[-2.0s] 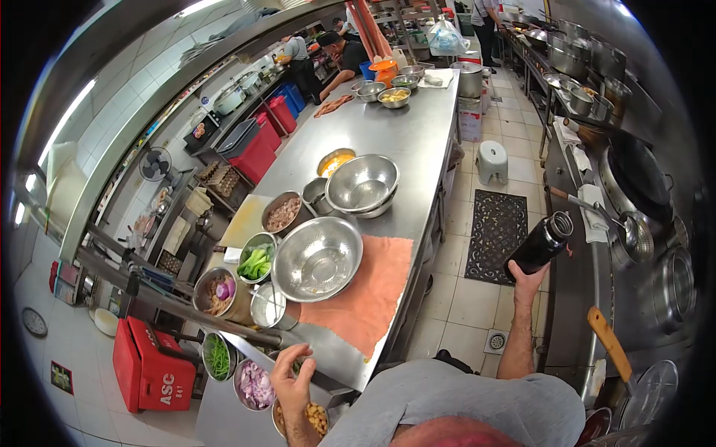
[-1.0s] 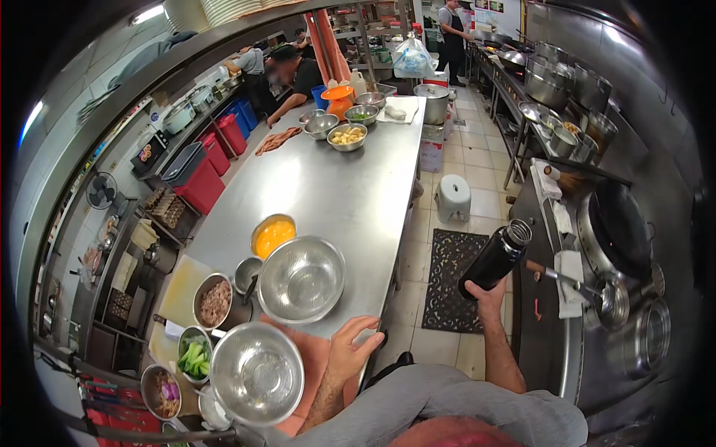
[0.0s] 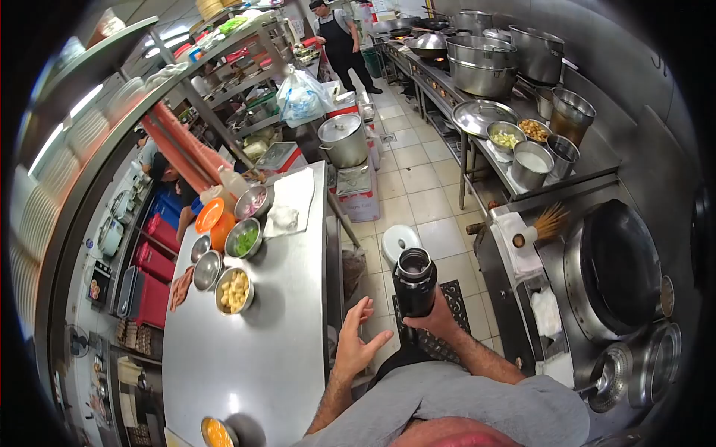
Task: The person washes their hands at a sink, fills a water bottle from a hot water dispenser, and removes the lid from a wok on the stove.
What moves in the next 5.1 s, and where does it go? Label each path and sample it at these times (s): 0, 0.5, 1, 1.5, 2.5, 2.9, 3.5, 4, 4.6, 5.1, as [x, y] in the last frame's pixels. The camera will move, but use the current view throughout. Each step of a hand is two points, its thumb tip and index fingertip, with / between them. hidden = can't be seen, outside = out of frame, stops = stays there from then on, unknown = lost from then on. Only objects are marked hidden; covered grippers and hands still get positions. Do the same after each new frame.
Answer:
black water bottle: [415, 284] [404, 180] [404, 121] [395, 90] [366, 63] [358, 56] [346, 56] [338, 66] [327, 80] hidden
left hand: [390, 334]/[367, 299] [411, 189]/[391, 160] [418, 118]/[399, 108] [402, 84]/[390, 80] [371, 58]/[361, 58] [361, 49]/[352, 51] [349, 54]/[342, 57] [339, 65]/[332, 68] [324, 79]/[320, 83] [318, 86]/[313, 89]
right hand: [405, 320]/[419, 281] [402, 213]/[410, 183] [414, 145]/[409, 127] [401, 107]/[398, 97] [375, 68]/[367, 69] [365, 61]/[359, 62] [358, 57]/[352, 57] [338, 55]/[333, 55] [321, 64]/[314, 64] [318, 67]/[312, 67]

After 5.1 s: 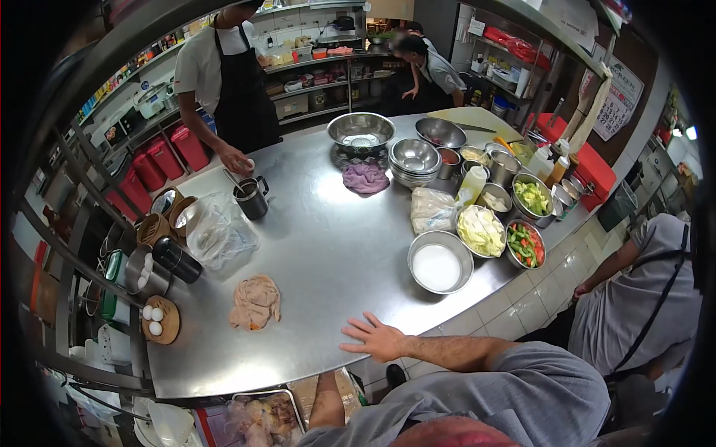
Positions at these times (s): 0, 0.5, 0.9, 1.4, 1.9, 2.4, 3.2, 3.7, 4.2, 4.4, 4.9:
left hand: [342, 343]/[329, 332] [343, 340]/[328, 330] [342, 369]/[323, 363] outside outside outside outside outside outside outside outside
right hand: [374, 351]/[342, 345] [374, 351]/[341, 345] [374, 354]/[342, 346] [372, 361]/[341, 348] [340, 388]/[316, 381] outside unknown

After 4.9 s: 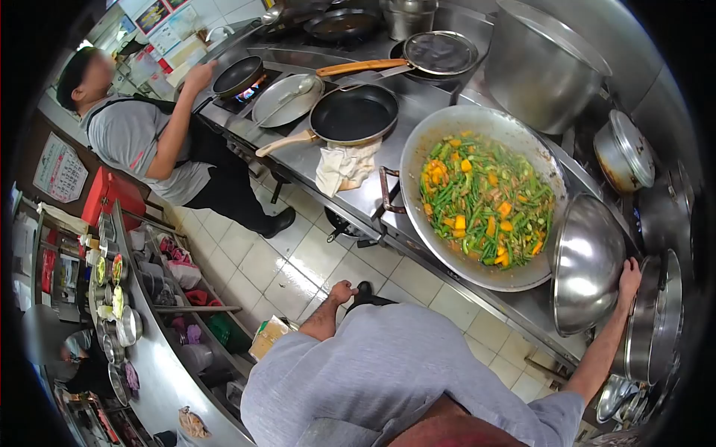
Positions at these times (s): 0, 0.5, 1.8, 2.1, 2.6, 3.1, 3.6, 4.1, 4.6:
long steel serving spoon: [285, 102] [285, 102] [285, 103] [263, 104] [391, 114] [463, 291] [477, 229] [487, 216] [559, 219]
left hand: [359, 291]/[350, 285] [289, 227]/[285, 225] [258, 126]/[256, 134] [234, 123]/[232, 131] [307, 183]/[315, 181] [378, 199]/[385, 182] [379, 198]/[386, 183] [375, 195]/[382, 176] [381, 199]/[386, 176]
right hand: [628, 261]/[632, 257] [628, 277]/[637, 275] [314, 161]/[321, 150] [281, 161]/[288, 150] [313, 163]/[322, 153] [433, 366]/[457, 345] [465, 272]/[473, 251] [468, 260]/[482, 248] [552, 257]/[561, 242]

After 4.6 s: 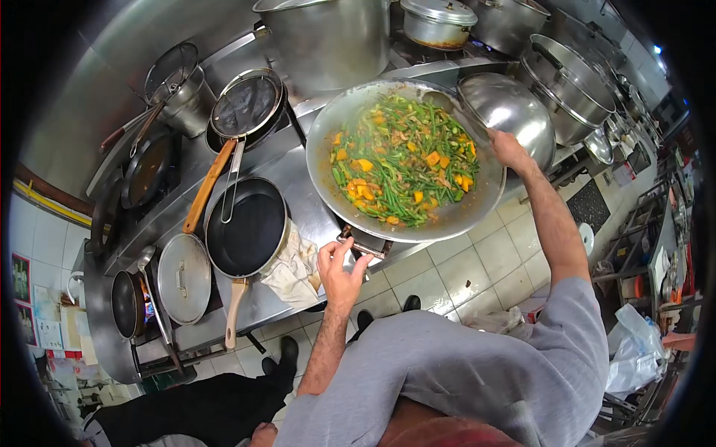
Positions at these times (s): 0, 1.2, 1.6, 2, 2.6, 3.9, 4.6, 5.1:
long steel serving spoon: [461, 114] [427, 121] [435, 133] [499, 168] [462, 183] [476, 183] [426, 135] [422, 190]
left hand: [370, 258]/[351, 240] [376, 256]/[347, 241] [376, 255]/[349, 240] [379, 255]/[350, 238] [421, 208]/[412, 175] [362, 240]/[342, 232] [383, 255]/[346, 242] [380, 263]/[355, 247]
right hand: [492, 142]/[485, 127] [464, 141]/[454, 129] [479, 159]/[466, 143] [563, 208]/[544, 186] [497, 220]/[486, 206] [522, 194]/[509, 179] [457, 149]/[437, 135] [504, 214]/[494, 192]

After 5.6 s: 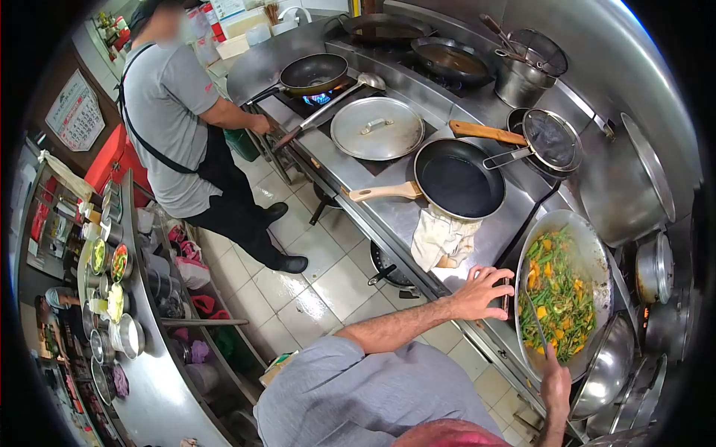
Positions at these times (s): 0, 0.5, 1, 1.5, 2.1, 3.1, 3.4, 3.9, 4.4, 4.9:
long steel serving spoon: [536, 320] [557, 292] [572, 360] [569, 345] [574, 324] [608, 295] [616, 298] [614, 292] [612, 286] [610, 280]
left hand: [503, 319]/[508, 294] [506, 319]/[512, 294] [503, 318]/[512, 294] [504, 320]/[511, 294] [505, 319]/[513, 294] [518, 319]/[522, 283] [516, 319]/[521, 282] unknown
right hand: [546, 369]/[550, 347] [565, 342]/[570, 327] [592, 414]/[595, 403] [565, 374]/[570, 364] [583, 354]/[585, 344] [618, 322]/[617, 322] [605, 326]/[606, 326] [583, 368]/[586, 364] [605, 387]/[610, 379] [628, 302]/[627, 298]

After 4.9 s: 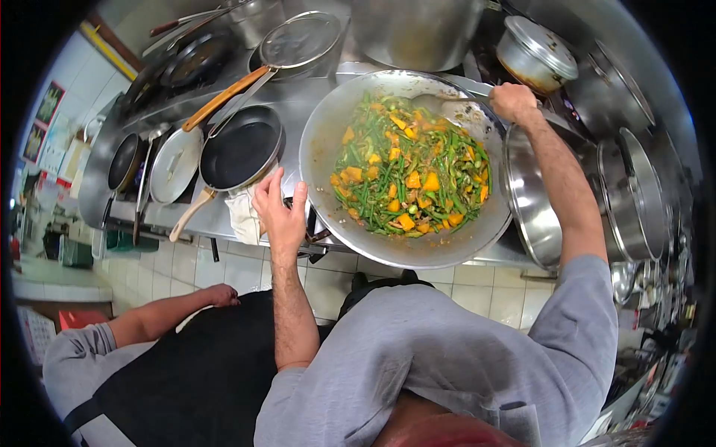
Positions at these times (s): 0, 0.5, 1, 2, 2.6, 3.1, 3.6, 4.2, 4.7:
long steel serving spoon: [453, 101] [452, 110] [490, 133] [579, 200] [658, 203] [672, 215] [661, 202] [648, 193] [664, 234]
left hand: [302, 185]/[281, 169] [299, 186]/[273, 177] [286, 201]/[269, 194] [544, 305]/[538, 295] [654, 295]/[653, 282] [669, 273]/[670, 265] [668, 259]/[671, 254] [658, 266]/[663, 265] [654, 288]/[653, 286]
right hand: [499, 104]/[498, 101] [480, 115]/[482, 108] [561, 148]/[541, 134] [589, 203]/[584, 198] [644, 214]/[642, 215] [667, 215]/[663, 205] [663, 191]/[661, 181] [675, 168]/[673, 162] [686, 184]/[684, 179]

